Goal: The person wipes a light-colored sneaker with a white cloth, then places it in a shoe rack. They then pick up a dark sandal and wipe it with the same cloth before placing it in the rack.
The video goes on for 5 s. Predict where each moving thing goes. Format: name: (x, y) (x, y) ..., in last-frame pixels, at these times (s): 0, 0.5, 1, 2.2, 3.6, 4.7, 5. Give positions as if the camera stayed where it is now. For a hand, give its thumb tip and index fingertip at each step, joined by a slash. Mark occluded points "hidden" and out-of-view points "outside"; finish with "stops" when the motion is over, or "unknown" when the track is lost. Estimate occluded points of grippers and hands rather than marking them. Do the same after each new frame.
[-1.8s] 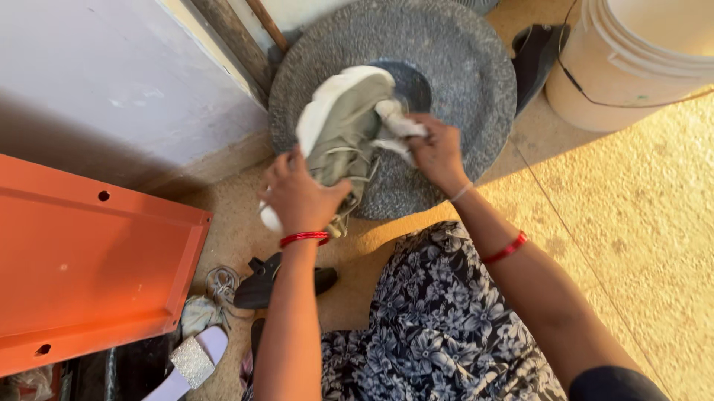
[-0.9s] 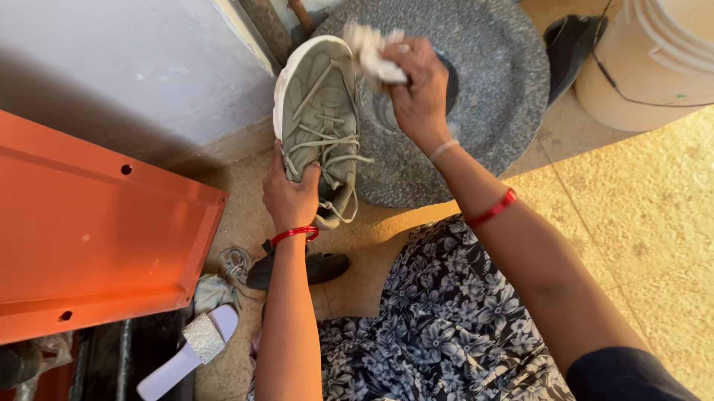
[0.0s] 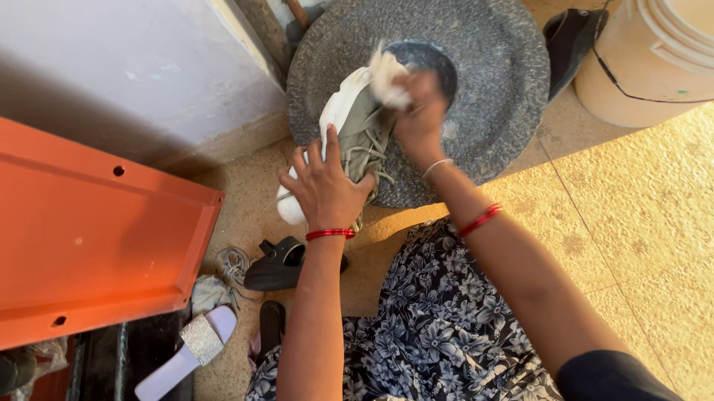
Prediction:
olive green sneaker with white sole: (348, 139) (353, 135) (349, 134) (353, 134) (328, 143) (303, 205) (308, 200)
white cloth: (387, 78) (393, 170) (389, 103) (349, 153) (315, 94) (265, 231) (252, 229)
left hand: (373, 176)/(329, 127) (354, 177)/(324, 125) (364, 164)/(319, 125) (321, 148)/(312, 140) (314, 158)/(289, 156) (281, 209)/(291, 224) (326, 222)/(297, 223)
right hand: (400, 107)/(395, 85) (384, 173)/(368, 161) (393, 122)/(386, 118) (380, 177)/(368, 167) (362, 113)/(346, 90) (358, 223)/(350, 211) (354, 231)/(344, 207)

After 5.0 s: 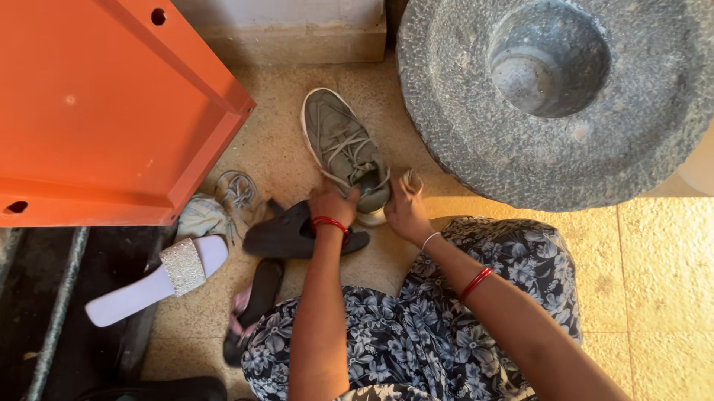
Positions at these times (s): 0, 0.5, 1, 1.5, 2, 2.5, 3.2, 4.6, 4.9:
olive green sneaker with white sole: (347, 154) (340, 168) (331, 161) (327, 158) (328, 159) (304, 160) (325, 153) (439, 79) (445, 84)
white cloth: (411, 182) (354, 213) (354, 213) (354, 213) (369, 209) (349, 358) hidden hidden outside
left hand: (360, 185)/(324, 174) (324, 189)/(319, 181) (321, 183)/(317, 182) (337, 187)/(312, 181) (330, 186)/(324, 183) (297, 206)/(306, 185) (304, 206)/(316, 184) (449, 105)/(390, 105) (455, 103)/(392, 108)
right hand: (392, 206)/(391, 177) (374, 202)/(368, 191) (374, 193)/(379, 165) (361, 169)/(362, 176) (396, 223)/(379, 209) (336, 193)/(340, 161) (388, 173)/(386, 147) (496, 188)/(504, 167) (557, 137)/(545, 127)

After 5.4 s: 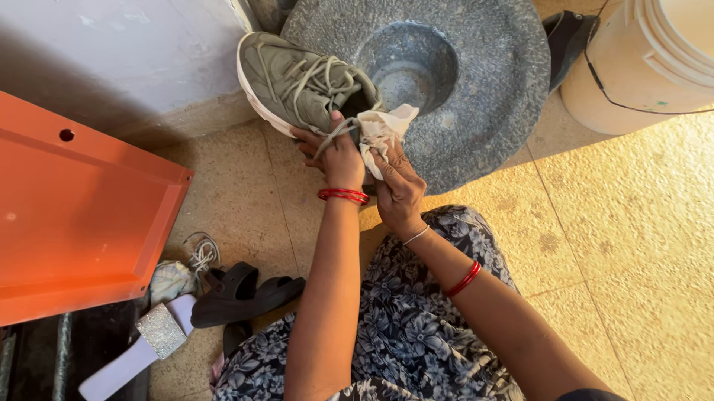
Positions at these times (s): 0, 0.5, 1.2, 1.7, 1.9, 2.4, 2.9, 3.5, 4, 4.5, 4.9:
olive green sneaker with white sole: (312, 95) (315, 106) (315, 101) (315, 102) (313, 96) (317, 97) (308, 92) (312, 92) (315, 102) (322, 106) (351, 136)
white cloth: (383, 134) (370, 181) (344, 148) (336, 174) (354, 172) (395, 87) (378, 144) (387, 115) (397, 84) (337, 148) (368, 89)
left hand: (333, 118)/(293, 134) (346, 126)/(318, 87) (323, 123)/(324, 94) (314, 120)/(318, 97) (317, 118)/(319, 93) (346, 111)/(327, 89) (335, 109)/(323, 87) (320, 118)/(320, 94) (339, 134)/(315, 92) (311, 142)/(300, 122) (333, 159)/(337, 112)
right hand: (382, 175)/(373, 151) (390, 210)/(375, 201) (331, 188)/(326, 177) (334, 206)/(335, 206) (361, 203)/(364, 202) (408, 87)/(397, 82) (379, 173)/(378, 165) (337, 175)/(331, 160) (414, 93)/(401, 84) (344, 182)/(338, 165) (377, 137)/(375, 112)

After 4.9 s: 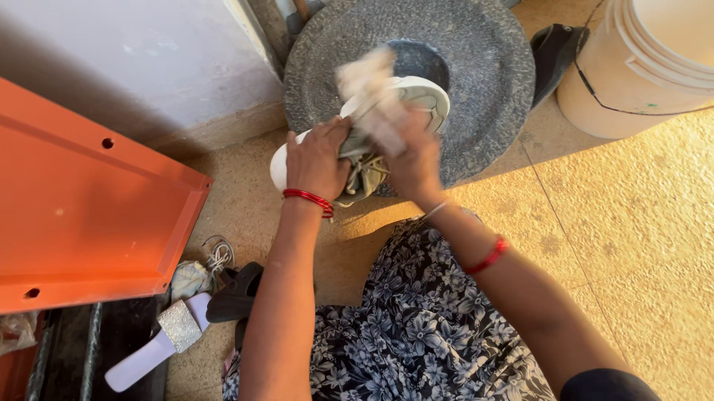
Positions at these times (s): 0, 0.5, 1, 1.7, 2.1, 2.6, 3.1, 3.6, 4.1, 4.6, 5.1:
olive green sneaker with white sole: (359, 139) (361, 135) (376, 118) (363, 134) (369, 143) (371, 141) (377, 140) (362, 130) (364, 131) (358, 123) (356, 121)
white cloth: (371, 95) (394, 113) (357, 137) (408, 100) (357, 126) (381, 87) (404, 80) (397, 85) (414, 57) (377, 124) (353, 148)
left hand: (344, 161)/(346, 118) (334, 153)/(345, 116) (335, 145)/(344, 120) (352, 160)/(344, 122) (362, 169)/(355, 140) (375, 180)/(366, 149) (368, 181)/(364, 151) (348, 153)/(341, 126) (340, 146)/(337, 117) (331, 142)/(322, 117) (320, 134)/(316, 115)
right hand: (382, 139)/(380, 116) (417, 126)/(406, 121) (375, 169)/(367, 162) (433, 114)/(418, 106) (383, 144)/(371, 138) (391, 117)/(380, 111) (429, 106)/(416, 87) (399, 119)/(406, 88) (414, 82)/(416, 62) (391, 129)/(381, 114) (381, 165)/(362, 164)

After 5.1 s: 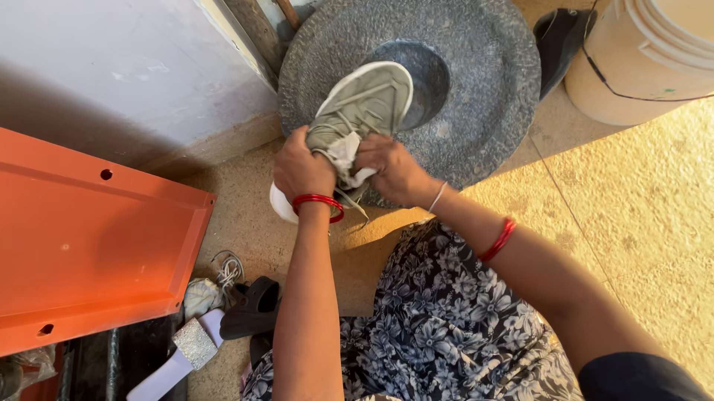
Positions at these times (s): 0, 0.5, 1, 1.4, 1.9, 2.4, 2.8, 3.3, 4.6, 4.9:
olive green sneaker with white sole: (348, 128) (343, 141) (347, 132) (353, 141) (352, 133) (320, 139) (317, 128) (285, 149) (198, 252) (175, 287)
white cloth: (347, 158) (333, 96) (381, 133) (366, 78) (395, 139) (348, 56) (359, 83) (321, 141) (313, 239) (312, 225)
left hand: (311, 146)/(305, 125) (320, 150)/(312, 130) (318, 147)/(312, 120) (319, 148)/(321, 116) (311, 147)/(309, 122) (290, 163)/(285, 143) (289, 157)/(284, 147) (276, 187)/(275, 179) (217, 288)/(206, 283) (202, 318)/(183, 317)
right hand: (377, 173)/(357, 174) (354, 115)/(330, 98) (402, 138)/(392, 140) (394, 116)/(372, 100) (425, 140)/(404, 136) (367, 102)/(355, 64) (358, 148)/(349, 117) (333, 174)/(324, 168) (315, 260)/(313, 258) (276, 277)/(263, 258)

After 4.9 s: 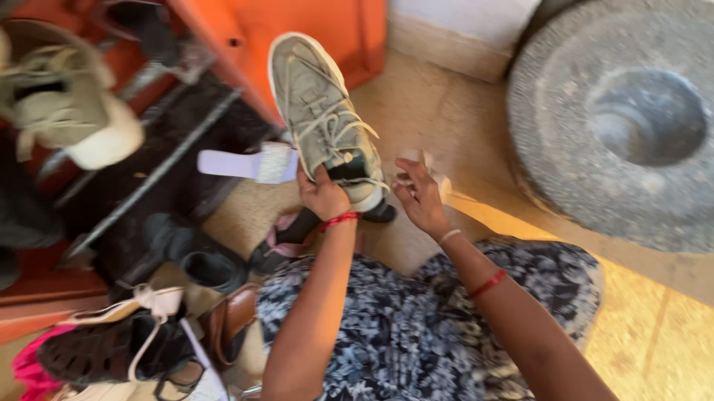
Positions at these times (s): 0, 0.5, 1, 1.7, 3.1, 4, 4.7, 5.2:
olive green sneaker with white sole: (324, 123) (237, 147) (99, 255) (63, 192) (93, 174) (46, 175) (61, 174) (70, 175)
olive green sneaker with white sole: (61, 100) (61, 100) (61, 100) (61, 100) (124, 107) (99, 121) (118, 125) (128, 118)
left hand: (319, 164)/(305, 149) (248, 205)/(232, 190) (162, 310)/(104, 317) (80, 242)/(40, 235) (18, 187)/(44, 182) (96, 185)/(10, 200) (122, 189)/(40, 200) (252, 196)/(205, 187)
right hand: (396, 187)/(397, 164) (295, 225)/(309, 156) (202, 299)/(188, 242) (141, 203)/(147, 204) (161, 122)/(173, 93) (137, 159)/(151, 111) (149, 157)/(172, 118) (276, 148)/(273, 140)

